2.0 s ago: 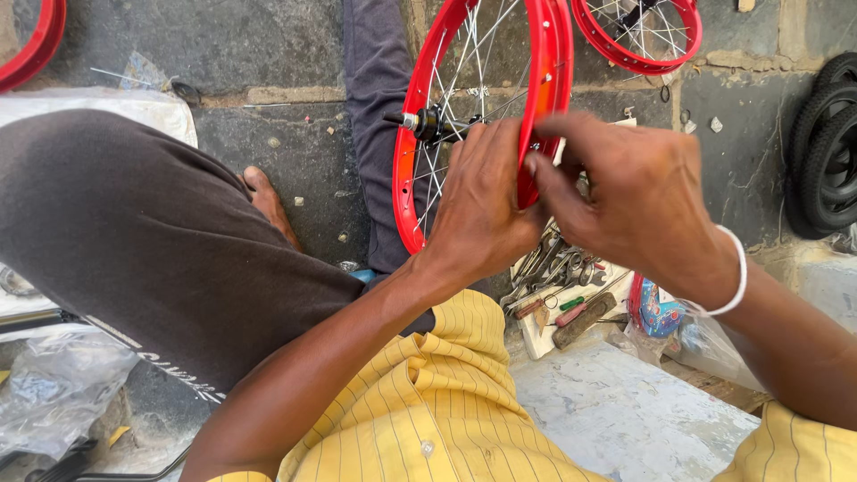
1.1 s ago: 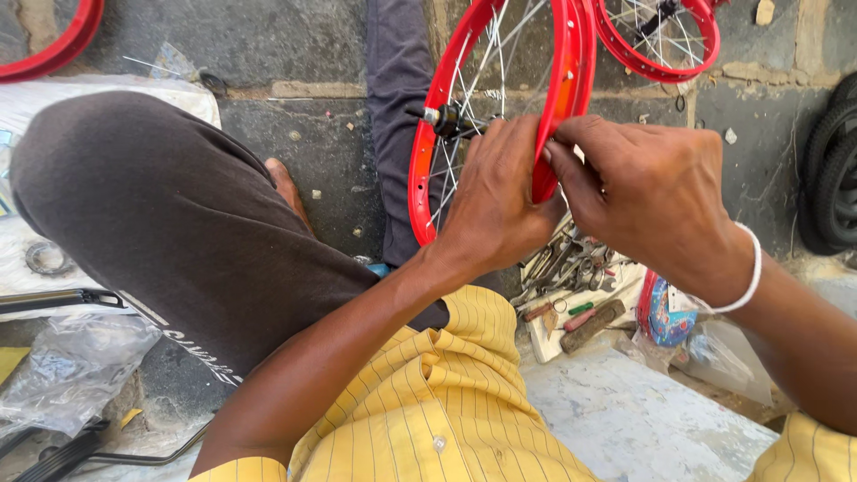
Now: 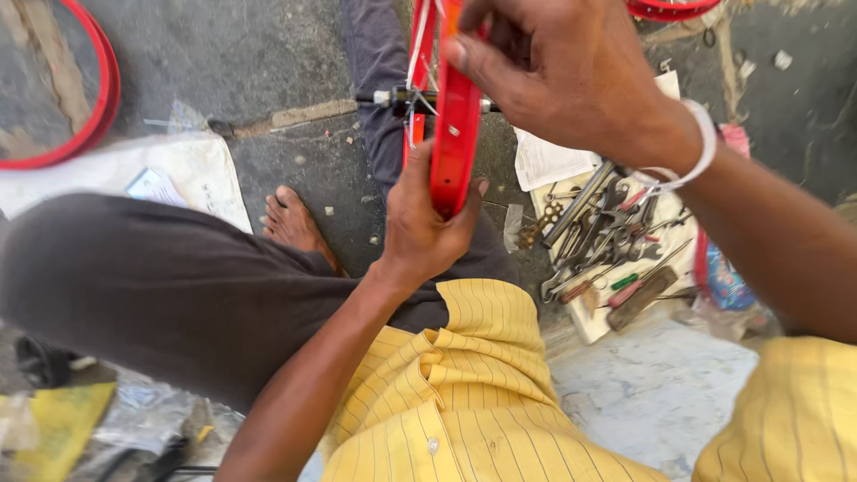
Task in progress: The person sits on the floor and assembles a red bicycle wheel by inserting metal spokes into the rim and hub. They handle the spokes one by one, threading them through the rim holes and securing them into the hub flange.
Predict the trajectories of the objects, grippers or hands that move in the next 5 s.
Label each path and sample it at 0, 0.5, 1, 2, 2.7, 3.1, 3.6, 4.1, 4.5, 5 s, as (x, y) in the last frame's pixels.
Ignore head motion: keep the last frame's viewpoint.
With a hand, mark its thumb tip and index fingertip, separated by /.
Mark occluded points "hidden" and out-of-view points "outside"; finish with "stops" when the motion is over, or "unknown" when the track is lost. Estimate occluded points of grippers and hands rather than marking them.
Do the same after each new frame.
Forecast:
red spoked bicycle wheel: (445, 87) (408, 81) (420, 83) (440, 118) (443, 91) (411, 85) (435, 92) (427, 120) (421, 124) (419, 119)
left hand: (486, 183)/(444, 134) (460, 172)/(419, 137) (481, 195)/(439, 139) (481, 176)/(453, 113) (484, 186)/(452, 156) (460, 191)/(424, 162) (492, 196)/(458, 146) (500, 202)/(468, 151) (495, 202)/(467, 152) (489, 197)/(467, 153)
right hand: (462, 50)/(479, 37) (469, 118)/(479, 125) (433, 147)/(448, 137) (445, 141)/(450, 147) (510, 85)/(517, 84) (487, 99)/(491, 98) (509, 29)/(507, 25) (470, 161)/(457, 111) (466, 165)/(459, 130) (464, 167)/(463, 150)

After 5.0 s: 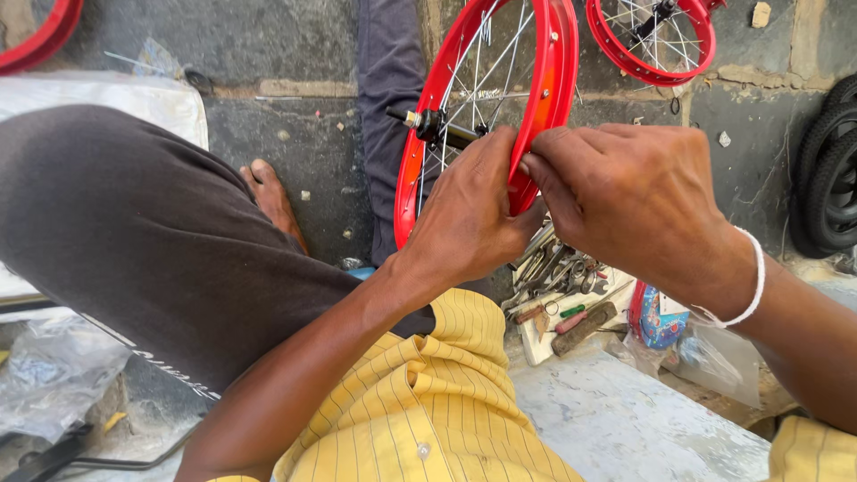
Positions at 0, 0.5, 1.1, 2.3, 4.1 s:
red spoked bicycle wheel: (485, 114) (491, 115) (488, 161) (476, 159) (496, 85)
left hand: (537, 203)/(526, 156) (538, 192)/(524, 144) (479, 169)/(488, 120) (486, 131)/(486, 102) (525, 188)/(492, 142)
right hand: (533, 168)/(536, 151) (533, 159)/(540, 149) (488, 65)/(480, 64) (476, 39)/(477, 58) (524, 69)/(534, 62)

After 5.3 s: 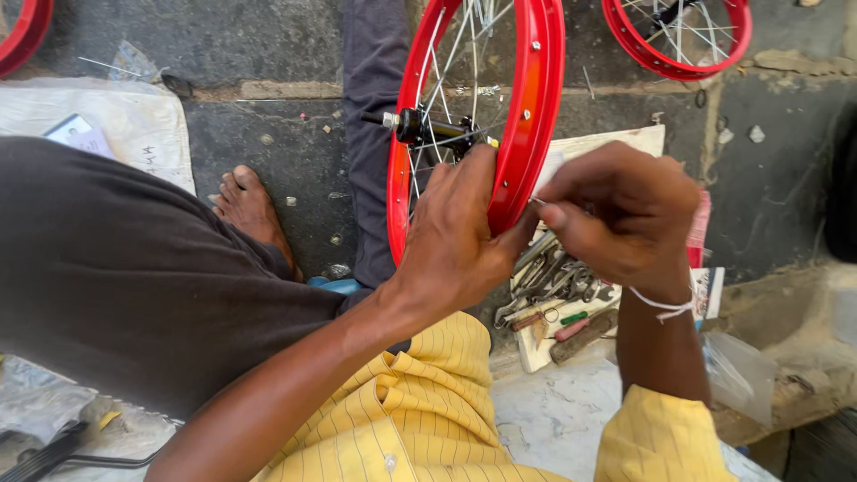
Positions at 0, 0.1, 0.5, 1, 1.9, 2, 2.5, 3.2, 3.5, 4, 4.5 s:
red spoked bicycle wheel: (471, 120) (467, 128) (450, 135) (447, 137) (442, 139) (446, 136) (451, 139) (462, 174) (486, 183) (494, 171) (506, 168)
small silver spoke nipple: (537, 202) (522, 201) (515, 191) hidden hidden hidden hidden hidden hidden hidden hidden
left hand: (534, 212)/(508, 181) (532, 218)/(510, 188) (524, 223)/(507, 188) (528, 219)/(512, 188) (510, 226)/(506, 186) (511, 220)/(510, 185) (514, 226)/(513, 181) (440, 244)/(436, 149) (369, 248)/(403, 217) (353, 214)/(371, 202) (367, 211)/(379, 199)
right hand: (550, 201)/(562, 182) (537, 204)/(539, 189) (528, 201)/(527, 188) (525, 200)/(522, 186) (508, 212)/(511, 187) (503, 206)/(507, 189) (497, 208)/(508, 197) (507, 114)/(520, 97) (461, 74)/(478, 108) (448, 90)/(456, 103) (470, 86)/(469, 95)

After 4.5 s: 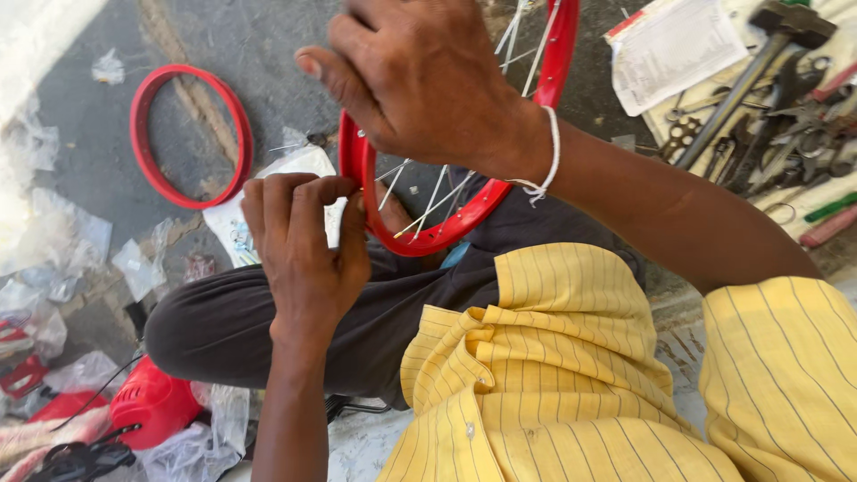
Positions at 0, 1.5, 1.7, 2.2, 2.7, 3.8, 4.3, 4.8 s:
red spoked bicycle wheel: (455, 100) (436, 113) (393, 107) (419, 113) (471, 117) hidden (101, 241) (101, 241)
bare red wheel rim: (191, 137) (191, 137) (191, 137) (191, 137) (191, 137) (191, 137) (191, 137) (124, 144)
left hand: (352, 199)/(343, 188) (350, 189)/(352, 140) (325, 162)/(325, 118) (338, 168)/(339, 115) (399, 180)/(391, 127) unknown
right hand: (325, 60)/(363, 57) (398, 51)/(394, 29) (525, 94)/(526, 97) (459, 178)/(484, 144) (534, 157)/(538, 140) (477, 216)/(482, 202) (474, 205)/(486, 200) (465, 197)/(474, 196)

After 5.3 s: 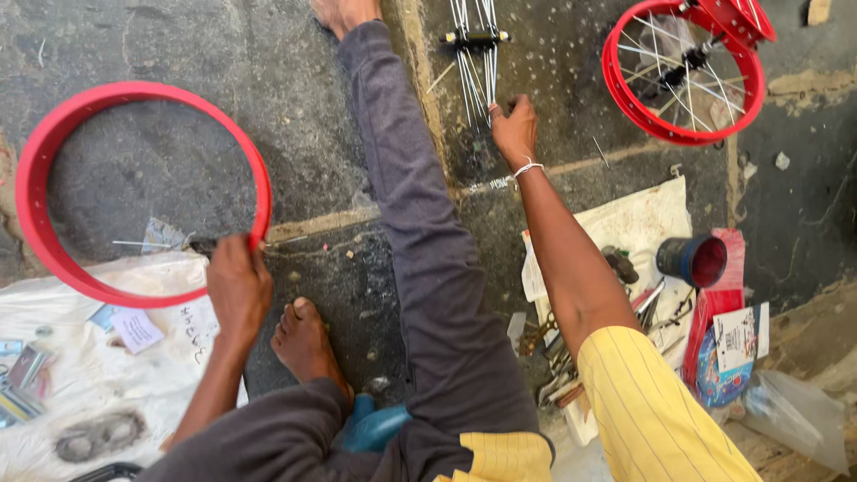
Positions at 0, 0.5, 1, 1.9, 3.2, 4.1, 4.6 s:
bare red wheel rim: (143, 194) (177, 207) (189, 199) (192, 237) stops
black hub with loose spokes: (475, 40) (478, 54) (490, 38) (492, 94) (423, 239) (416, 246) (409, 270)
left hand: (259, 244)/(249, 241) (287, 267)/(269, 251) (276, 272)/(260, 263) (209, 223)/(194, 203) (366, 169)/(393, 225) (360, 130)/(374, 201) (418, 107)/(400, 147)
right hand: (494, 101)/(511, 99) (477, 104)/(493, 97) (496, 75)/(505, 82) (560, 96)/(573, 88) (478, 226)/(464, 190) (465, 267)/(451, 246) (441, 264)/(434, 278)

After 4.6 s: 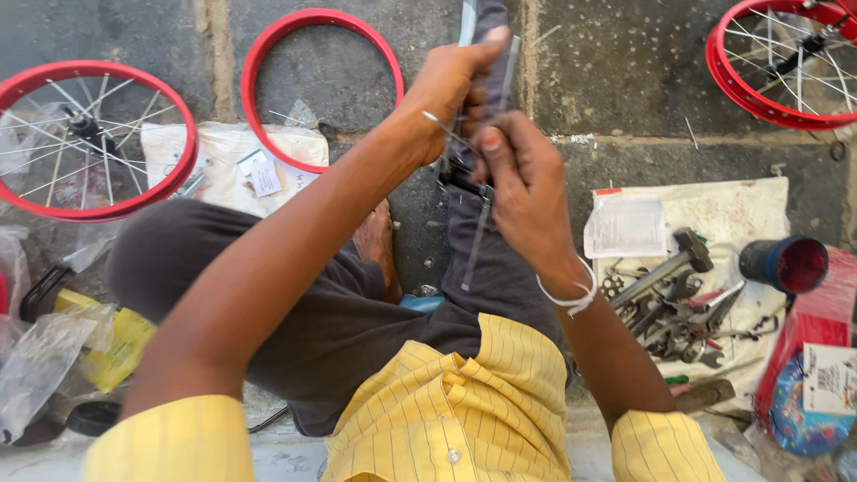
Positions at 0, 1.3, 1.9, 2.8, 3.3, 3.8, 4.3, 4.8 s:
bare red wheel rim: (323, 91) (454, 117) (532, 178) (504, 216) (517, 204) (512, 217) (503, 217) (501, 218)
black hub with loose spokes: (466, 178) (609, 264) (600, 237) (562, 241) (540, 257) (540, 265) hidden hidden
left hand: (502, 30)/(483, 72) (462, 94)/(376, 1) (566, 283)/(533, 230) (560, 264)/(543, 206) (551, 317)/(545, 239) (539, 341)/(543, 263) (528, 341)/(531, 265) (519, 347)/(528, 269)
right hand: (488, 131)/(481, 153) (657, 233)/(643, 229) (648, 206)/(629, 207) (582, 195)/(574, 194) (543, 230)/(532, 225) (545, 234)/(532, 222) (534, 239)/(524, 226) (532, 241)/(520, 227)

